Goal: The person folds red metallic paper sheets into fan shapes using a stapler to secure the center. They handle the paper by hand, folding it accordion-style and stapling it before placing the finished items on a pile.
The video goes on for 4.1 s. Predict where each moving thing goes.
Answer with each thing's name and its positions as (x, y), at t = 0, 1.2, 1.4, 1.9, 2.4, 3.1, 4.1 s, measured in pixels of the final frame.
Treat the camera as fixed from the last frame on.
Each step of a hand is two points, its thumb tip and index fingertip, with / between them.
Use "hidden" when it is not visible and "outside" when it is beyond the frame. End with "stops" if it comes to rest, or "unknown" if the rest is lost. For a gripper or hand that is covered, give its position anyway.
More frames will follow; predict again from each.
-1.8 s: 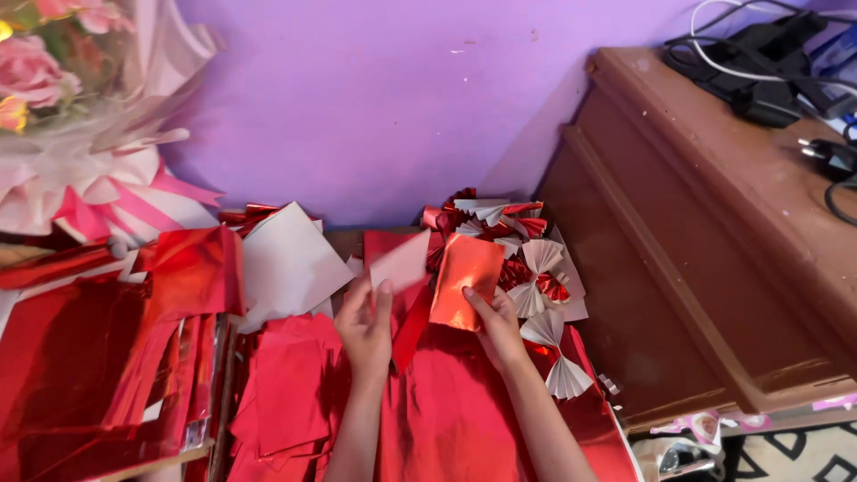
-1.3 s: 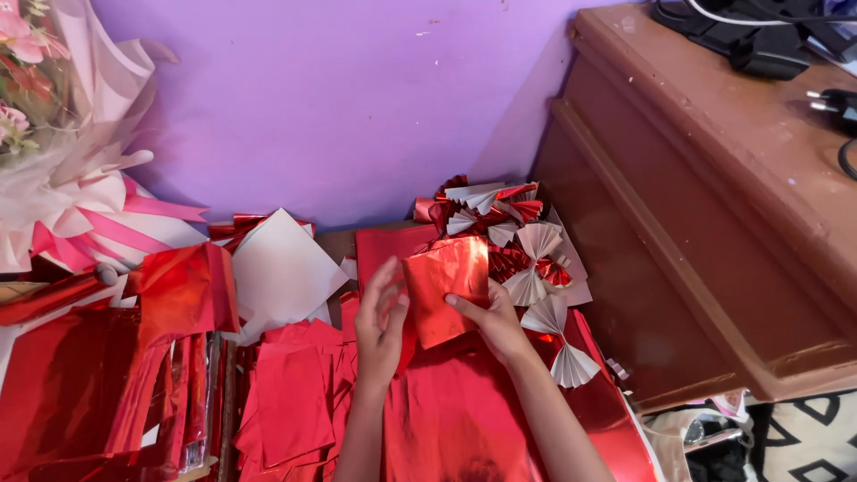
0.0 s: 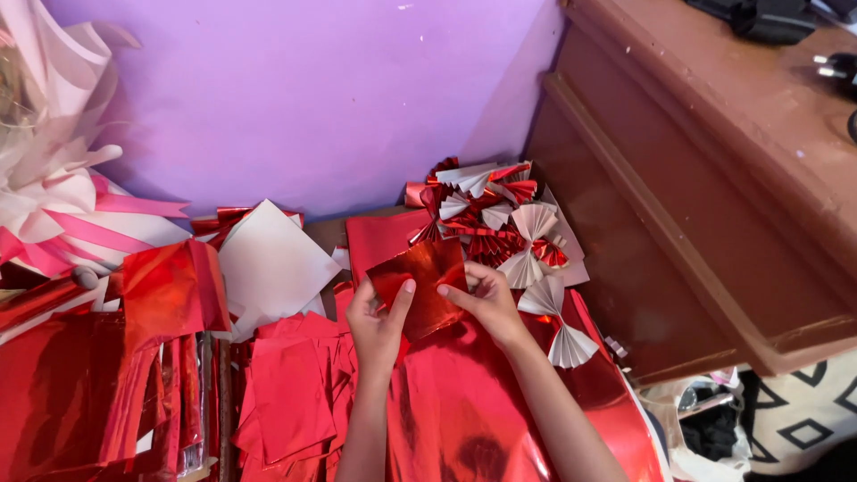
folded red foil sheet: hidden hidden hidden hidden hidden (376, 267) (434, 277)
left hand: (414, 283)/(404, 281) (414, 283)/(403, 276) (396, 284)/(374, 257) (281, 366)/(287, 355) (332, 312)/(310, 293) (359, 256)/(371, 255) (416, 281)/(409, 268)
right hand: (439, 291)/(440, 278) (445, 288)/(447, 276) (441, 282)/(448, 278) (435, 288)/(430, 277) (434, 289)/(428, 280) (446, 282)/(445, 246) (450, 272)/(451, 258)

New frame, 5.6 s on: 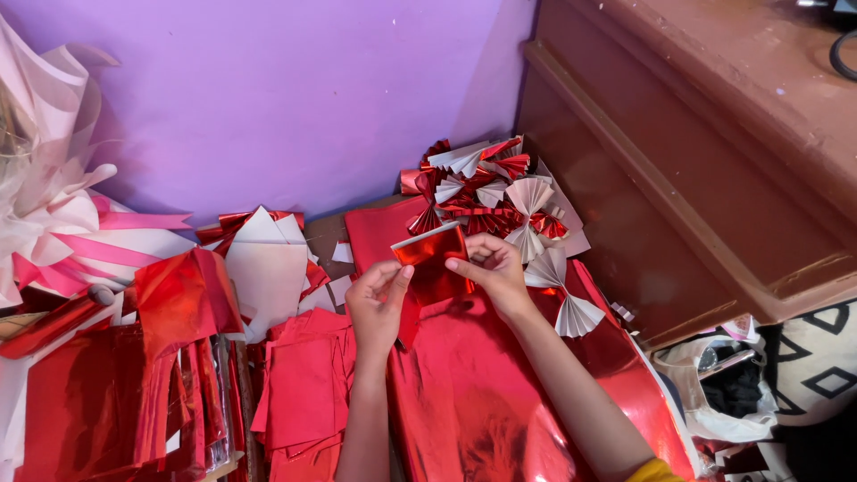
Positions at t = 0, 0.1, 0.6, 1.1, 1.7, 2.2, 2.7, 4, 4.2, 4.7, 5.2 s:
folded red foil sheet: (433, 265) (436, 268) (434, 268) (437, 275) (440, 275) (441, 280) (445, 286) (424, 272) (424, 251) (445, 245) (445, 233)
left hand: (409, 269)/(408, 268) (412, 268)/(411, 270) (405, 268)/(406, 272) (408, 269)/(408, 273) (413, 271)/(413, 272) (416, 273)/(414, 274) (421, 277)/(419, 277) (403, 270)/(379, 240) (420, 265)/(417, 284) (441, 286)/(427, 270) (437, 285)/(390, 241)
right hand: (447, 267)/(454, 247) (449, 264)/(458, 252) (448, 275)/(486, 198) (462, 253)/(484, 245) (466, 257)/(468, 227) (459, 256)/(490, 200) (454, 251)/(462, 226) (446, 274)/(458, 276) (448, 268)/(460, 270) (441, 271)/(453, 274) (468, 243)/(471, 236)

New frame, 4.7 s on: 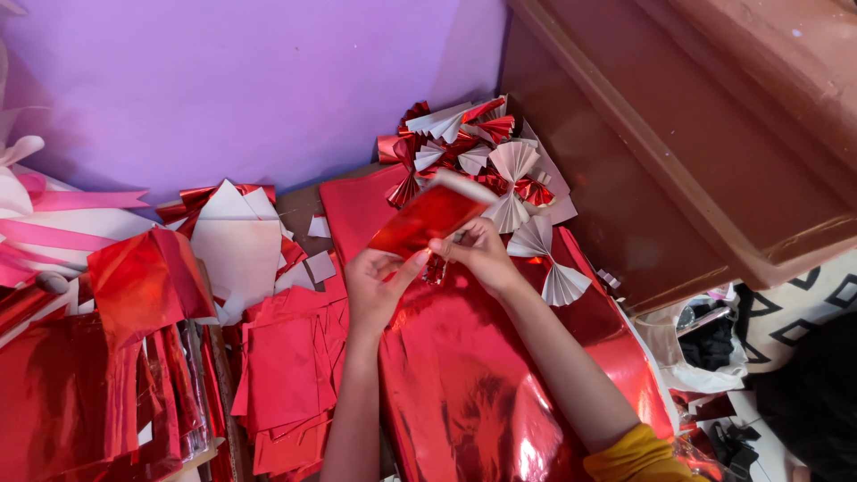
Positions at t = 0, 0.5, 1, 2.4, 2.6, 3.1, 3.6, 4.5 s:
red utility knife: (397, 298) (397, 298) (397, 298) (397, 298) (397, 298) (393, 252) (393, 255) (429, 316)
folded red foil sheet: (431, 218) (431, 206) (461, 181) (420, 257) (440, 267) (444, 270) (445, 280) (462, 289)
small pleated red foil piece: (434, 269) (434, 269) (430, 254) (376, 207) stops
left hand: (428, 262)/(413, 246) (424, 262)/(372, 215) (421, 267)/(424, 254) (387, 248)/(376, 225) (404, 242)/(392, 221) (401, 275)/(390, 237) (394, 262)/(378, 220) (435, 274)/(410, 258)
right hand: (428, 246)/(441, 250) (456, 216)/(458, 209) (452, 214)/(457, 210) (432, 234)/(432, 199) (428, 254)/(429, 211) (438, 258)/(439, 231) (437, 281)/(434, 254) (460, 322)/(456, 293)

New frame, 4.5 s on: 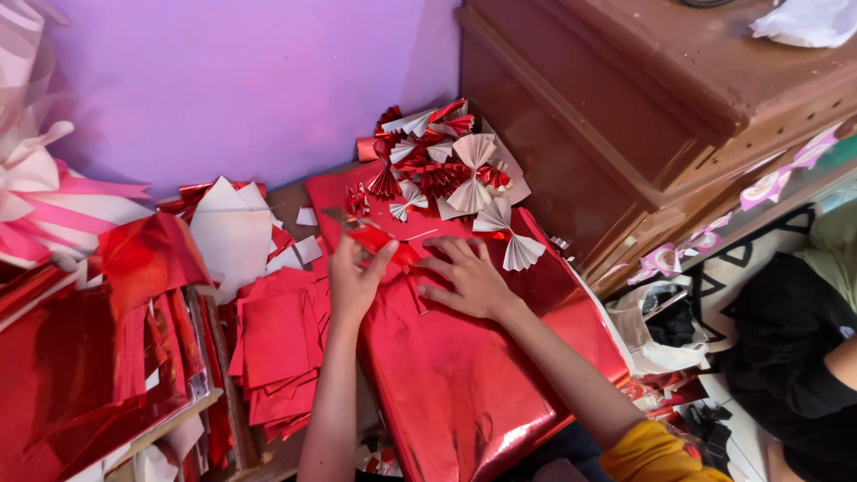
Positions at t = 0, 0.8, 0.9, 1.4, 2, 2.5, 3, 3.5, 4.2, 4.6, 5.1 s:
red utility knife: (375, 241) (375, 304) (376, 298) (372, 270) (375, 297) (380, 330) (383, 360) (378, 335) (355, 283) (358, 293) (363, 296)
left hand: (398, 245)/(377, 235) (394, 298)/(381, 297) (394, 292)/(385, 286) (386, 266)/(375, 263) (393, 289)/(382, 289) (400, 321)/(383, 330) (403, 349)/(386, 361) (394, 328)/(379, 334) (377, 280)/(359, 287) (384, 288)/(359, 296) (391, 286)/(367, 295)
right hand: (421, 289)/(419, 268) (420, 302)/(415, 264) (419, 300)/(413, 264) (418, 298)/(411, 263) (416, 298)/(409, 261) (425, 289)/(407, 263) (422, 293)/(403, 262) (419, 296)/(401, 263) (418, 306)/(404, 272) (425, 313)/(414, 274) (430, 309)/(417, 272)

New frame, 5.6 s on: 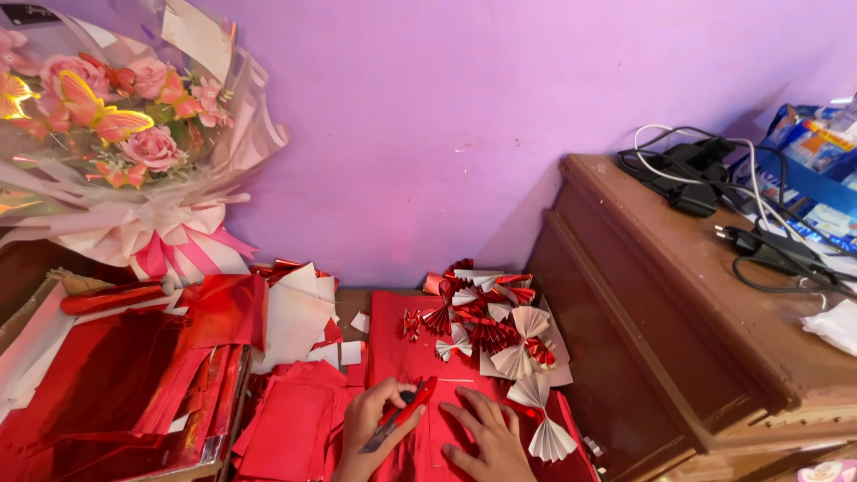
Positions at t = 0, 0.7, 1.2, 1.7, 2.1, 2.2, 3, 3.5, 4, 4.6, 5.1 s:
red utility knife: (402, 412) (408, 415) (410, 413) (411, 413) (405, 413) (402, 414) (383, 432) outside (384, 470) (382, 477) (381, 470)
folded red foil sheet: (447, 423) (447, 423) (447, 423) (447, 423) (447, 423) (447, 423) (458, 424) (464, 429) (459, 429) (451, 427) (450, 427)
left hand: (420, 413)/(395, 411) (422, 417)/(400, 411) (425, 414)/(402, 406) (424, 412)/(404, 408) (422, 412)/(400, 409) (421, 411)/(400, 409) (392, 446)/(388, 422) outside/(388, 475) outside/(391, 459) outside/(385, 463) (386, 480)/(388, 453)
right hand: (447, 454)/(444, 407) (447, 446)/(451, 404) (442, 440)/(451, 402) (443, 440)/(450, 403) (465, 446)/(453, 410) (465, 450)/(452, 412) (445, 453)/(446, 424) (449, 436)/(449, 430) (451, 433)/(448, 435) (437, 454)/(443, 410) (439, 455)/(439, 410)

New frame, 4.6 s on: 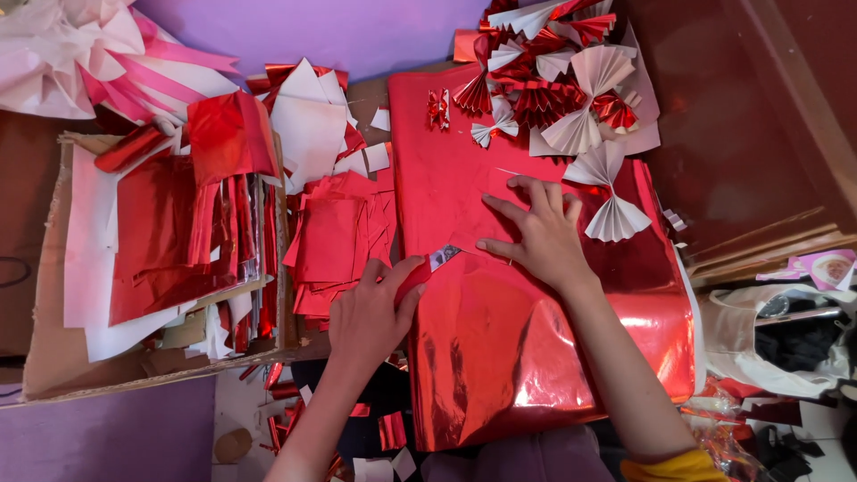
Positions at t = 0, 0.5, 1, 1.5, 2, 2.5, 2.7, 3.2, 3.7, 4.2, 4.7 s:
red utility knife: (415, 276) (411, 271) (413, 268) (413, 265) (413, 261) (410, 255) (409, 256) (416, 240) (417, 231) (423, 222) (431, 213)
left hand: (419, 291)/(418, 263) (416, 280)/(418, 254) (418, 278)/(423, 250) (418, 275)/(421, 249) (417, 274)/(419, 248) (416, 267)/(415, 241) (411, 269)/(415, 243) (419, 254)/(423, 231) (420, 242)/(425, 218) (426, 235)/(430, 209) (436, 227)/(434, 200)

